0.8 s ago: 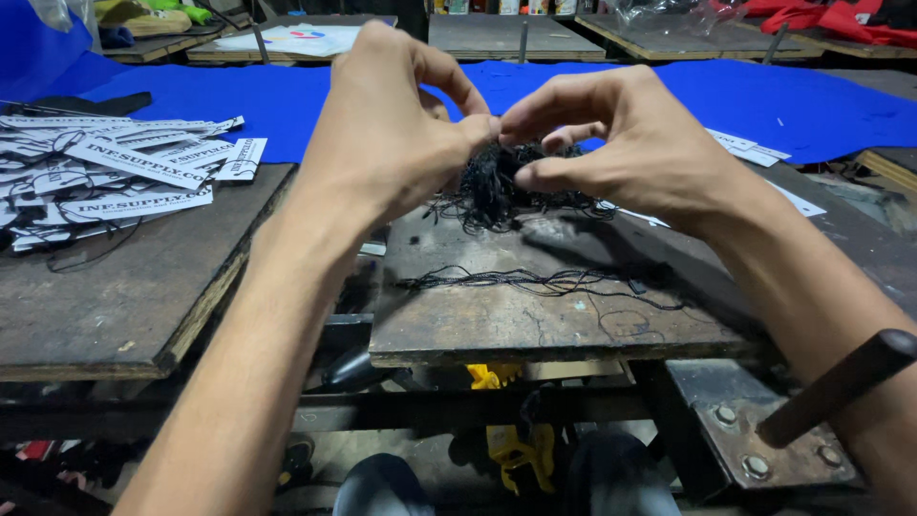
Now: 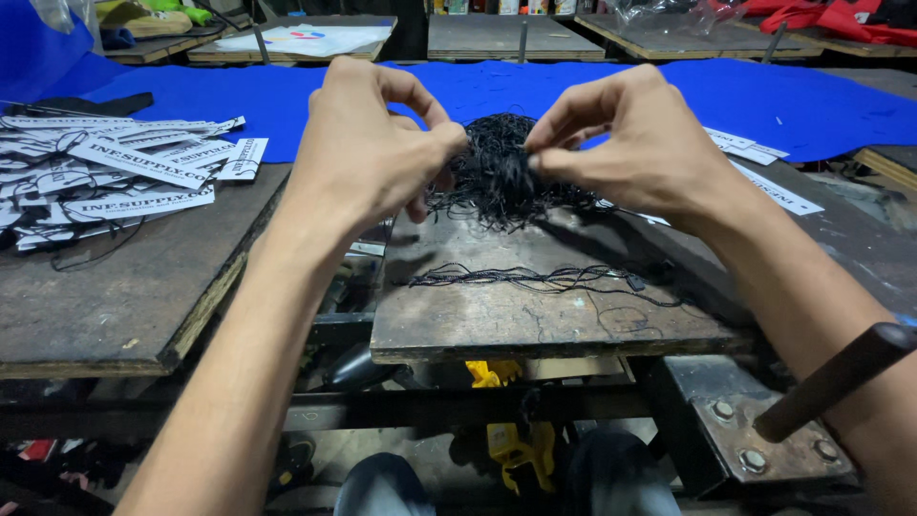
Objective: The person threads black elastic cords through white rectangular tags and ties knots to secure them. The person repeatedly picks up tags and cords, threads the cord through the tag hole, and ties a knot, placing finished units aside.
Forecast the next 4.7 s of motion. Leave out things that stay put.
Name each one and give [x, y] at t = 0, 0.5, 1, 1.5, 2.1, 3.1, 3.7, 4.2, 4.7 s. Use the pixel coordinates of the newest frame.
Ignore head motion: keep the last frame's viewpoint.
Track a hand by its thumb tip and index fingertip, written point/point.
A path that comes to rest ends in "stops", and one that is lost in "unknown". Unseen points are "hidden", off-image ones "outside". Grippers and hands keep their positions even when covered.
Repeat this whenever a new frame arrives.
black elastic cord: [497, 149] [510, 136] [550, 168] [565, 201] [566, 270] hidden hidden hidden hidden
left hand: [448, 139]/[454, 160] [518, 117]/[519, 134] [541, 154]/[525, 178] [461, 183]/[460, 218] [465, 284]/[442, 296] [447, 160]/[445, 176] [488, 163]/[502, 173] [488, 194]/[487, 204] [458, 186]/[468, 201]
right hand: [532, 166]/[529, 158] [516, 146]/[503, 134] [593, 178]/[579, 187] [693, 199]/[672, 211] [683, 255]/[670, 234] [553, 198]/[543, 197] [536, 195]/[524, 188] [517, 198]/[523, 204] [545, 190]/[547, 197]

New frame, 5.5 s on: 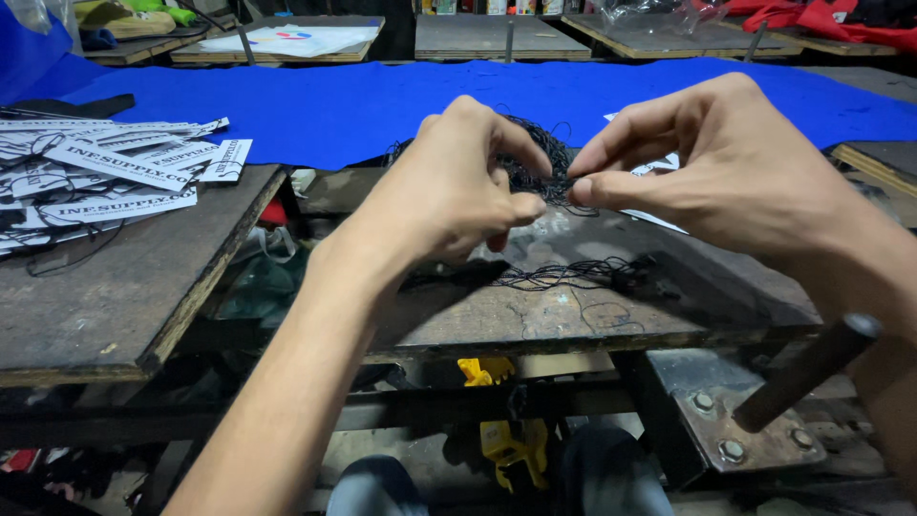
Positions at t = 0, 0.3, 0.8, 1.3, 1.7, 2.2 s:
left hand: [540, 210]/[557, 192] [487, 199]/[506, 214] [431, 174]/[448, 180] [438, 186]/[441, 193] [406, 198]/[421, 210] [406, 189]/[416, 177]
right hand: [567, 195]/[569, 193] [595, 202]/[597, 200] [647, 217]/[648, 222] [640, 234]/[636, 232] [637, 228]/[637, 235] [670, 227]/[660, 232]

